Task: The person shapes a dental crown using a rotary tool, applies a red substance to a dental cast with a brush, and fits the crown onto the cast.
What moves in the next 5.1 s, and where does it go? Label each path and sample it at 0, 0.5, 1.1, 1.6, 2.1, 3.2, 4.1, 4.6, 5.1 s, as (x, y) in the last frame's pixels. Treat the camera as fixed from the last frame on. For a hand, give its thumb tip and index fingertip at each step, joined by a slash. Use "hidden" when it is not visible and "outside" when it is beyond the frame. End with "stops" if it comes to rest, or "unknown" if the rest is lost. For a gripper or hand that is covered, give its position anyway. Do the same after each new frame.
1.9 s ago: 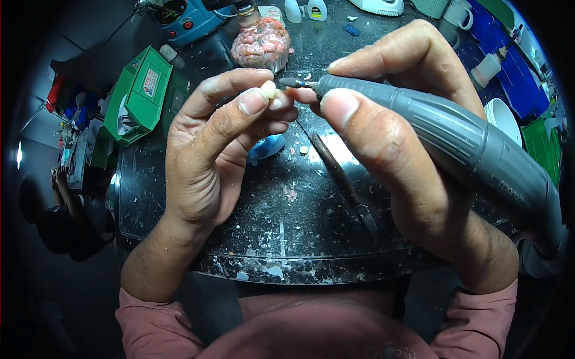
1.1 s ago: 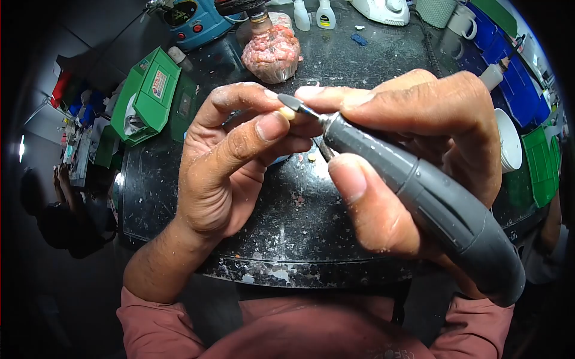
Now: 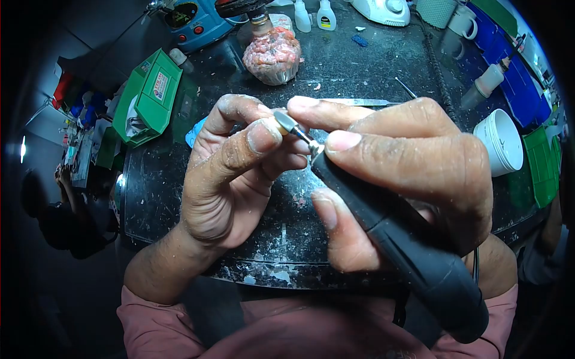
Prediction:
grey rotary handpiece: (395, 233) (390, 233) (397, 228) (400, 220) (399, 221) (382, 248) (490, 63) (417, 52) (396, 45)
small ivory dental crown: (280, 127) (282, 127) (278, 131) (278, 132) (274, 135) (274, 119) (286, 119) (283, 95) (306, 104)
left hand: (246, 130)/(256, 106) (250, 127)/(259, 112) (250, 137)/(248, 109) (252, 138)/(245, 112) (257, 143)/(240, 116) (251, 126)/(257, 110) (272, 133)/(283, 78) (261, 109)/(271, 87) (262, 121)/(281, 102)
right hand: (329, 196)/(356, 142) (321, 196)/(347, 136) (313, 194)/(336, 126) (315, 185)/(345, 132) (310, 183)/(336, 134) (312, 189)/(323, 160) (415, 26)/(415, 43) (414, 70)/(433, 75) (318, 140)/(303, 99)

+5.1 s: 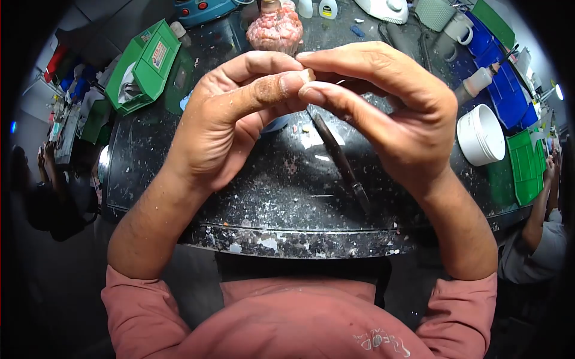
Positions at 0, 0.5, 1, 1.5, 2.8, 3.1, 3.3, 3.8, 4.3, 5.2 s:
small ivory dental crown: (307, 75) (325, 89) (340, 101) (353, 113) stops
wooden-handled wax knife: (334, 151) (334, 151) (334, 151) (334, 151) outside outside outside outside outside outside
blue horseshoe-shaped dental cast: (275, 125) (275, 125) (275, 125) (275, 125) (275, 125) (275, 125) (275, 125) (275, 125) (242, 83) (224, 83)
spirit lamp coated in pink wax: (274, 31) (274, 31) (274, 31) (274, 31) (274, 31) (274, 31) (271, 33) (260, 32) stops
left hand: (276, 73)/(292, 62) (175, 6)/(170, 64) (192, 50)/(204, 41) (157, 33)/(166, 47) (233, 163)/(231, 112) (260, 68)/(246, 21) (255, 66)/(247, 23) (235, 151)/(238, 102) (216, 100)/(229, 77) (248, 113)/(230, 50)
right hand: (324, 96)/(316, 57) (363, 110)/(355, 98) (358, 114)/(354, 102) (407, 35)/(413, 40) outside outside outside outside outside outside

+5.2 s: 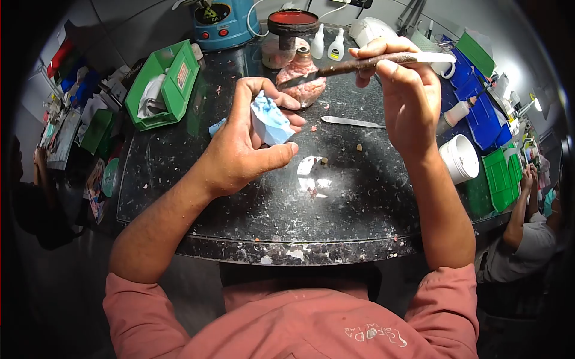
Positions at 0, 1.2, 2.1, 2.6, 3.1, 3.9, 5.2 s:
wooden-handled wax knife: (364, 65) (373, 52) (354, 48) (357, 88) (357, 89) (362, 91) (363, 97)
blue horseshoe-shaped dental cast: (271, 120) (276, 125) (295, 132) (293, 120) (292, 119) (291, 121) (289, 113)
left hand: (297, 149)/(278, 92) (299, 155)/(287, 100) (312, 176)/(302, 109) (307, 163)/(295, 96) (307, 160)/(296, 97) (306, 162)/(294, 100) (301, 163)/(295, 81)
right hand: (388, 66)/(368, 51) (403, 54)/(383, 45) (379, 51)/(363, 46) (382, 87)/(363, 75) (376, 87)/(362, 75) (379, 91)/(366, 77) (386, 95)/(366, 85)

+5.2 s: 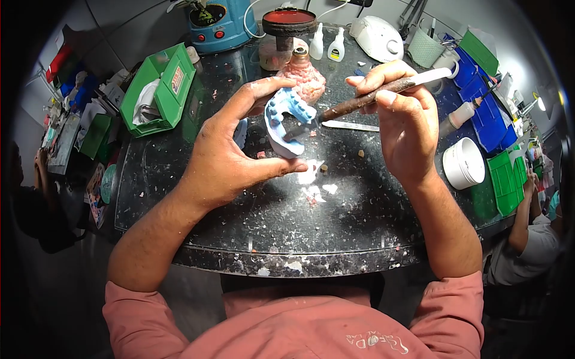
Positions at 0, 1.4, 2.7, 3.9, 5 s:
wooden-handled wax knife: (364, 101) (360, 5) (353, 88) (356, 94) (354, 46)
left hand: (297, 172)/(290, 84) (306, 177)/(288, 98) (306, 172)/(285, 96) (305, 170)/(289, 101) (303, 163)/(275, 84)
right hand: (389, 99)/(366, 88) (367, 8)/(362, 0) (382, 81)/(363, 74) (380, 96)/(363, 81) (384, 46)/(365, 41)

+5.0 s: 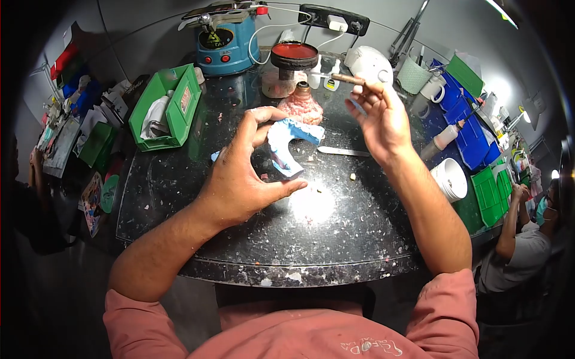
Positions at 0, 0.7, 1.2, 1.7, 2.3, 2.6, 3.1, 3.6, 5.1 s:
wooden-handled wax knife: (350, 80) (344, 130) (344, 132) (346, 135) (347, 133) (350, 132) (349, 134) (349, 136) (363, 74)
blue horseshoe-shaped dental cast: (288, 143) (288, 149) (290, 146) (290, 147) (287, 143) (287, 143) (291, 148) (297, 156) (287, 140)
left hand: (305, 184)/(284, 115) (309, 193)/(289, 124) (307, 191)/(289, 117) (298, 186)/(297, 115) (299, 184)/(289, 110) (299, 183)/(289, 110) (307, 194)/(293, 118) (306, 198)/(300, 125) (308, 191)/(287, 111)
right hand: (376, 80)/(360, 75) (365, 125)/(351, 119) (369, 126)/(351, 122) (368, 126)/(354, 122) (373, 127)/(356, 121) (373, 126)/(356, 119) (374, 130)/(355, 119) (373, 132)/(357, 121) (393, 80)/(372, 73)

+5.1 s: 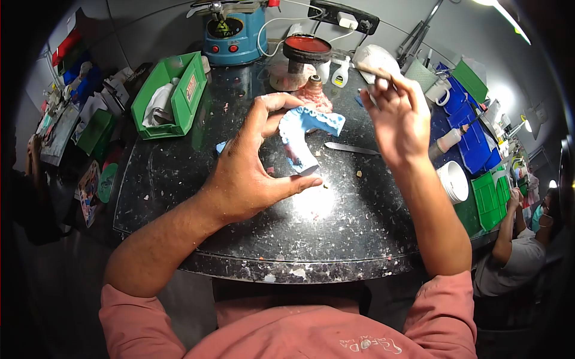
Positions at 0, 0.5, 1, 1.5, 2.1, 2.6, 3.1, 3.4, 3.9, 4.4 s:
wooden-handled wax knife: (377, 73) (372, 138) (372, 142) (369, 141) (403, 83) (368, 49) (374, 91) (382, 115) (376, 124) (375, 130)
blue horseshoe-shaped dental cast: (301, 133) (300, 131) (299, 130) (299, 130) (291, 128) (274, 118) (285, 110) (286, 124) (283, 131) (283, 132)
left hand: (319, 186)/(302, 104) (319, 186)/(293, 96) (319, 183)/(293, 96) (317, 183)/(295, 96) (310, 173)/(294, 101) (253, 95)/(289, 98) (289, 129)/(284, 102) (308, 149)/(281, 98) (306, 155)/(281, 103) (308, 155)/(283, 105)
right hand: (406, 81)/(386, 73) (403, 143)/(385, 124) (396, 147)/(387, 128) (395, 147)/(386, 129) (429, 94)/(413, 79) (373, 49)/(367, 44) (396, 96)/(381, 90) (400, 121)/(392, 107) (385, 130)/(381, 117) (381, 139)/(375, 123)

